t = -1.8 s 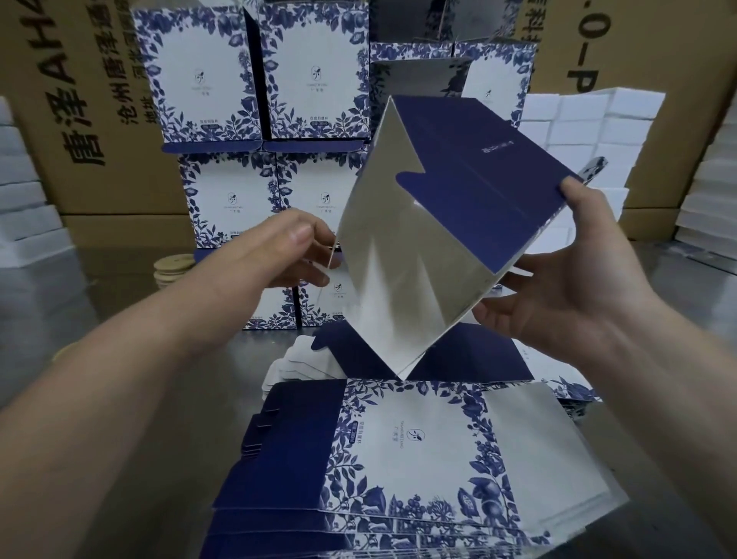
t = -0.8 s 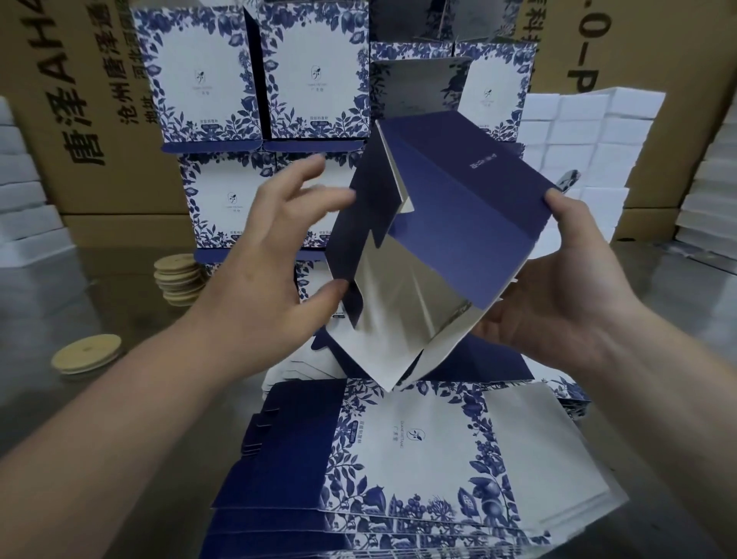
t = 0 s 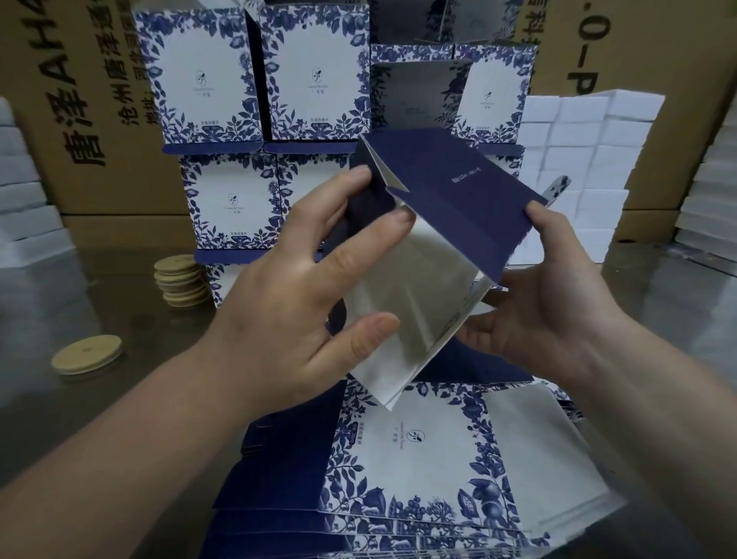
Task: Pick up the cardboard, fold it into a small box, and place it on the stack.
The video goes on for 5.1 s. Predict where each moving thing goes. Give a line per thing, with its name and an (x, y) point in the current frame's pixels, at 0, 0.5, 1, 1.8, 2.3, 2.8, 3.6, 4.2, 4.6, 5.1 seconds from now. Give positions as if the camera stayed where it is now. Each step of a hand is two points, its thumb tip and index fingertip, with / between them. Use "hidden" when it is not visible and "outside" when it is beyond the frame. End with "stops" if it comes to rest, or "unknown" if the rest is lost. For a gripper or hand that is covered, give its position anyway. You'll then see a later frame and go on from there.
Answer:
navy and white floral cardboard box: (443, 251) (436, 260) (425, 263) (440, 234) (443, 228) (443, 231) (400, 284) (409, 290) (411, 286) (418, 290)
left hand: (402, 295)/(412, 210) (383, 261)/(391, 195) (353, 253)/(371, 185) (417, 379)/(413, 242) (388, 352)/(404, 264) (378, 336)/(373, 322) (403, 344)/(399, 314) (422, 329)/(399, 342) (413, 306)/(333, 177) (404, 318)/(399, 278)
right hand: (509, 206)/(450, 243) (504, 203)/(447, 237) (497, 203)/(442, 236) (530, 185)/(462, 232) (534, 182)/(465, 224) (535, 184)/(458, 230) (370, 351)/(391, 226) (433, 259)/(392, 267) (461, 252)/(421, 309) (473, 245)/(408, 240)

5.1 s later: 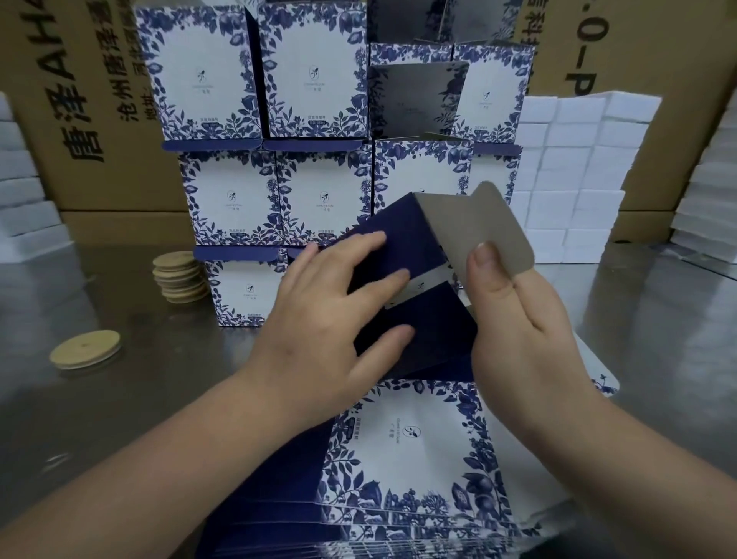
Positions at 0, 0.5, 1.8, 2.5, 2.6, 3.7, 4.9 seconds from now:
navy and white floral cardboard box: (415, 286) (414, 296) (405, 303) (412, 302) (412, 302) (414, 301) (393, 292)
left hand: (401, 314)/(396, 275) (416, 329)/(375, 208) (361, 305)/(345, 253) (382, 315)/(364, 248) (382, 315)/(363, 243) (400, 311)/(347, 208) (326, 239)/(317, 203)
right hand: (468, 241)/(405, 237) (462, 252)/(406, 216) (408, 307)/(440, 221) (434, 301)/(464, 221) (434, 300)/(465, 221) (437, 283)/(466, 214) (453, 245)/(443, 182)

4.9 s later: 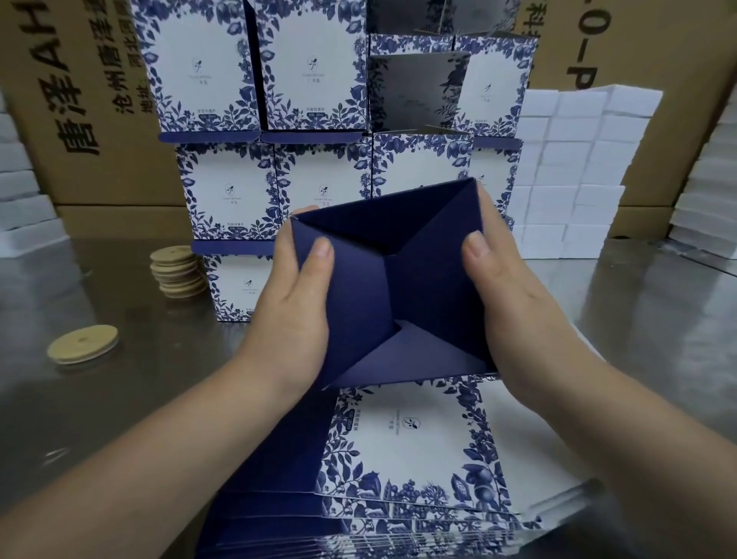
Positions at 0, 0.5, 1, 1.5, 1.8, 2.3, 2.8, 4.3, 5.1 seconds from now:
navy and white floral cardboard box: (394, 286) (426, 288) (430, 287) (439, 284) (420, 316) (408, 342) (397, 347) (388, 349) (409, 316)
left hand: (327, 231)/(317, 196) (369, 272)/(357, 261) (381, 267)/(391, 186) (397, 146)/(420, 199) (420, 230)/(445, 268) unknown
right hand: (456, 238)/(445, 174) (513, 218)/(492, 233) (507, 190)/(502, 157) (498, 171)/(485, 195) (504, 205)/(484, 230) (475, 214)/(463, 237) (455, 222)/(448, 231) (428, 257)/(440, 276) (484, 254)/(465, 215)

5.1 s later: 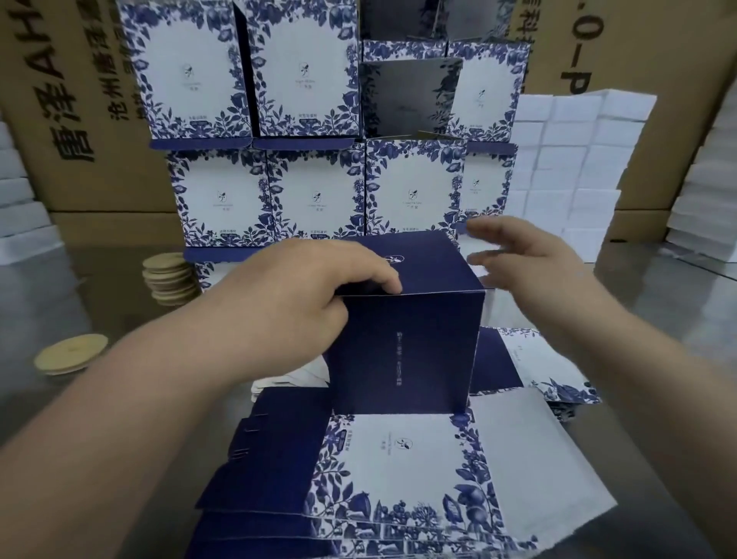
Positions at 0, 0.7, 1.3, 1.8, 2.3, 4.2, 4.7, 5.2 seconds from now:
navy and white floral cardboard box: (401, 325) (396, 343) (401, 334) (401, 334) (399, 334) hidden hidden (434, 68)
left hand: (330, 290)/(409, 290) (337, 265)/(345, 228) (399, 306)/(415, 280) (395, 302)/(401, 284) (377, 298)/(384, 271) (375, 320)/(386, 319) (418, 377)/(427, 365) (420, 380)/(428, 368)
right hand: (478, 260)/(458, 221) (448, 294)/(436, 273) (404, 295)/(401, 271) (405, 307)/(408, 276) (439, 295)/(426, 266) unknown

